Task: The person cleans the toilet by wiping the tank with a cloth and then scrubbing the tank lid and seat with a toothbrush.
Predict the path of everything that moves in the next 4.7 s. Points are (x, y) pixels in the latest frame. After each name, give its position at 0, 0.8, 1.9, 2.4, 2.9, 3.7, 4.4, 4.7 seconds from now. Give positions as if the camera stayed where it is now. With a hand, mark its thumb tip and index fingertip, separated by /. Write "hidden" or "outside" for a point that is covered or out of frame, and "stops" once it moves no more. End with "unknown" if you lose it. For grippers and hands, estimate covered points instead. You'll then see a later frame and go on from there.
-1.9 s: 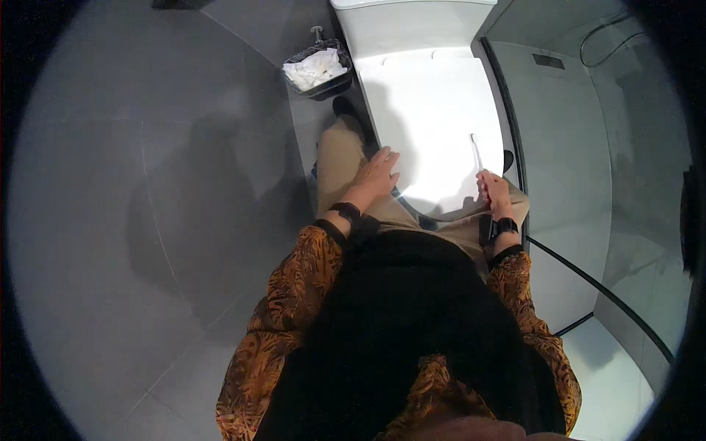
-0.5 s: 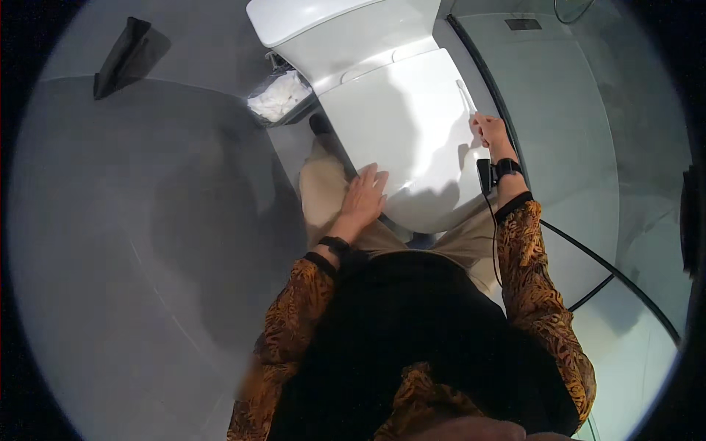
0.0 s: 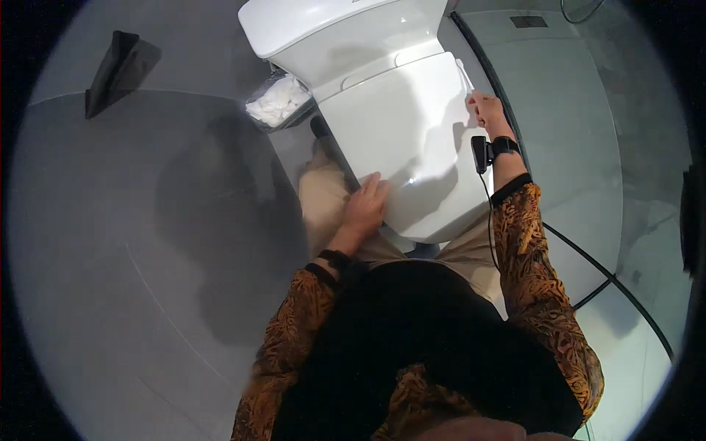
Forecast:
white toothbrush: (468, 80) (445, 133) (429, 136) (475, 149) (466, 154) (394, 175) (443, 163) (435, 177)
right hand: (469, 91)/(467, 103) (459, 143)/(458, 152) (438, 146)/(444, 150) (480, 155)/(483, 162) (475, 163)/(481, 171) (411, 175)/(420, 176) (455, 170)/(463, 176) (454, 177)/(461, 184)

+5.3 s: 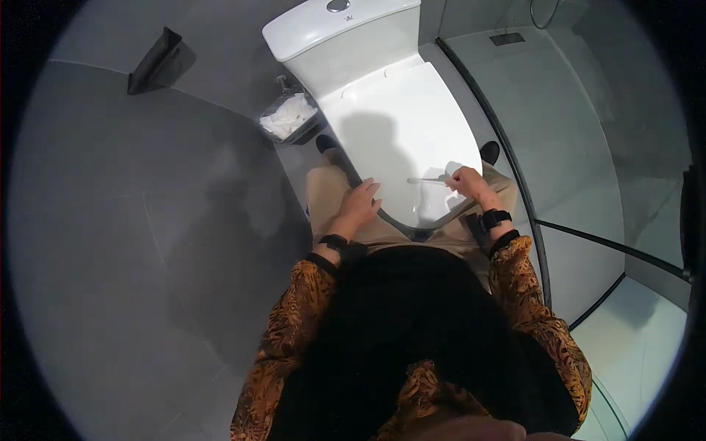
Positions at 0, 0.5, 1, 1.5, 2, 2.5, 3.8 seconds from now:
white toothbrush: (431, 181) (432, 185) (418, 199) (421, 199) (415, 189) (402, 178) (402, 184)
right hand: (447, 182)/(455, 186) (447, 185)/(455, 188) (435, 195)/(443, 194) (436, 194)/(444, 192) (430, 187)/(438, 183) (418, 178)/(428, 176) (416, 182)/(425, 179)

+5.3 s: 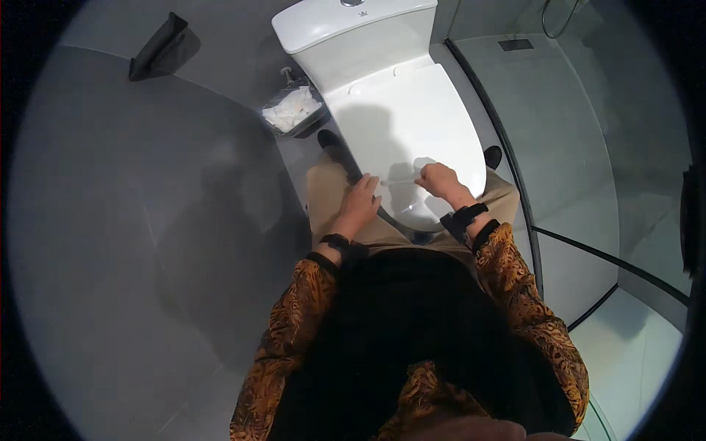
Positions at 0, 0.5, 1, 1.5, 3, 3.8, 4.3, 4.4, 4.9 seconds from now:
white toothbrush: (403, 182) (416, 177) (410, 172) (428, 152) (381, 171) (414, 170) (416, 173) (414, 173) (421, 165)
right hand: (418, 180)/(427, 178) (429, 182)/(437, 182) (421, 177)/(430, 179) (434, 159)/(442, 164) (394, 172)/(403, 175) (424, 177)/(432, 185) (427, 180)/(434, 188) (427, 179)/(434, 187) (429, 171)/(437, 181)

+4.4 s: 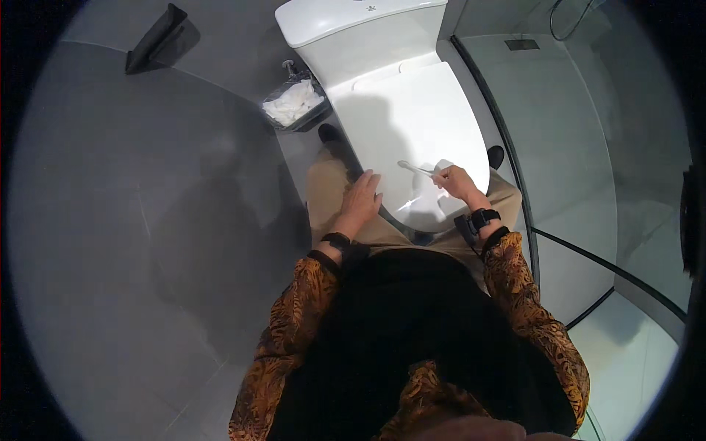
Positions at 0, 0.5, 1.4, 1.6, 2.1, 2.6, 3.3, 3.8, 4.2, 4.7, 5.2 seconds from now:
white toothbrush: (420, 171) (427, 163) (399, 168) (403, 158) (401, 161) (414, 140) (414, 135) (442, 129) (442, 138) (435, 156) (421, 165)
right hand: (433, 178)/(440, 186) (436, 170)/(443, 180) (413, 173)/(422, 181) (416, 162)/(424, 171) (413, 167)/(421, 176) (424, 147)/(432, 160) (425, 140)/(431, 154) (446, 138)/(451, 153) (446, 148)/(449, 164) (442, 162)/(448, 178) (433, 170)/(440, 185)

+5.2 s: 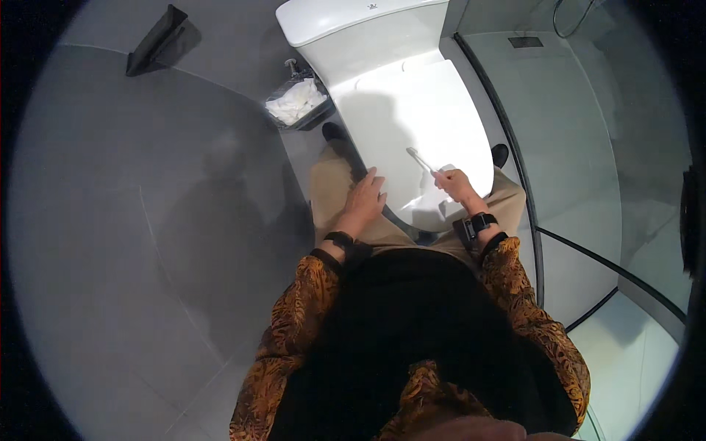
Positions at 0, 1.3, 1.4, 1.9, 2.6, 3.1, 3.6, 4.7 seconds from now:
white toothbrush: (425, 165) (435, 146) (442, 143) (429, 142) (427, 152) (416, 169) (412, 189) (430, 180)
right hand: (437, 171)/(444, 186) (441, 156)/(446, 171) (445, 153)/(449, 169) (435, 151)/(440, 166) (433, 159)/(438, 174) (426, 177)/(432, 191) (420, 191)/(428, 204) (439, 184)/(447, 199)

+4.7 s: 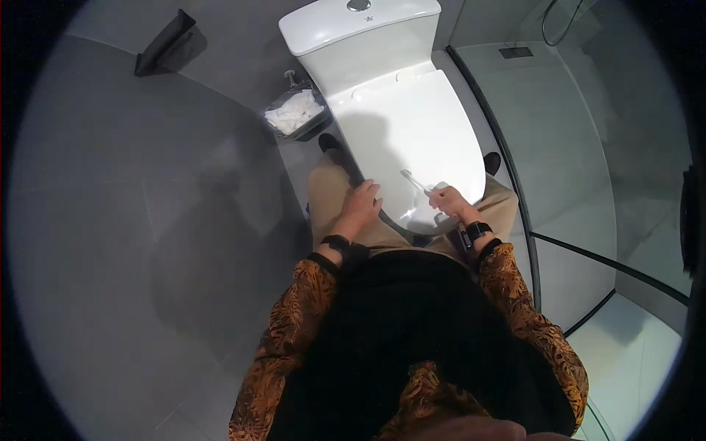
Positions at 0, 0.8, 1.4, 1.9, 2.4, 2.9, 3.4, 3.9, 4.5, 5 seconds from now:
white toothbrush: (420, 186) (433, 172) (438, 165) (420, 173) (415, 176) (434, 165) (446, 154) stops
right hand: (429, 190)/(436, 204) (438, 179)/(446, 195) (441, 173)/(448, 190) (427, 179)/(434, 193) (425, 181)/(432, 196) (438, 171)/(443, 186) (447, 162)/(450, 177) stops

